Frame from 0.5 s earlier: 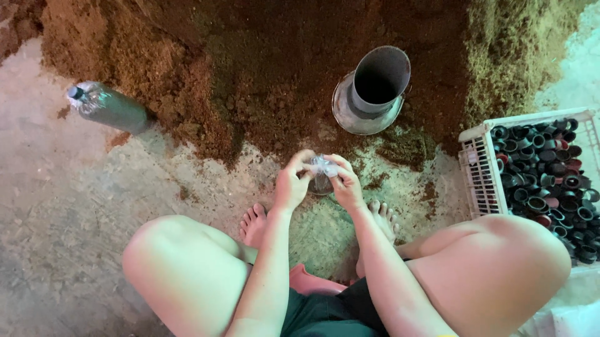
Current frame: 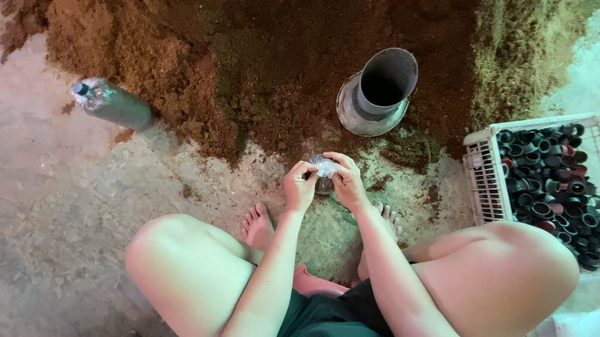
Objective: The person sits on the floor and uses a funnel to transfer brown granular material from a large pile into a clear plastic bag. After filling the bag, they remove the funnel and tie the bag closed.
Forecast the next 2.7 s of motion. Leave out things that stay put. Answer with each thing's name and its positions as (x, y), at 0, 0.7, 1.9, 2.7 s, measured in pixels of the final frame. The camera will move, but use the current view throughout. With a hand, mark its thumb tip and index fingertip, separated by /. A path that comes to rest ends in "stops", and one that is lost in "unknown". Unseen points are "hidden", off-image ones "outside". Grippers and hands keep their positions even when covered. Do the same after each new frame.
right hand: (326, 168)/(322, 166) (318, 171)/(315, 163) (318, 175)/(319, 149) (322, 181)/(314, 166)

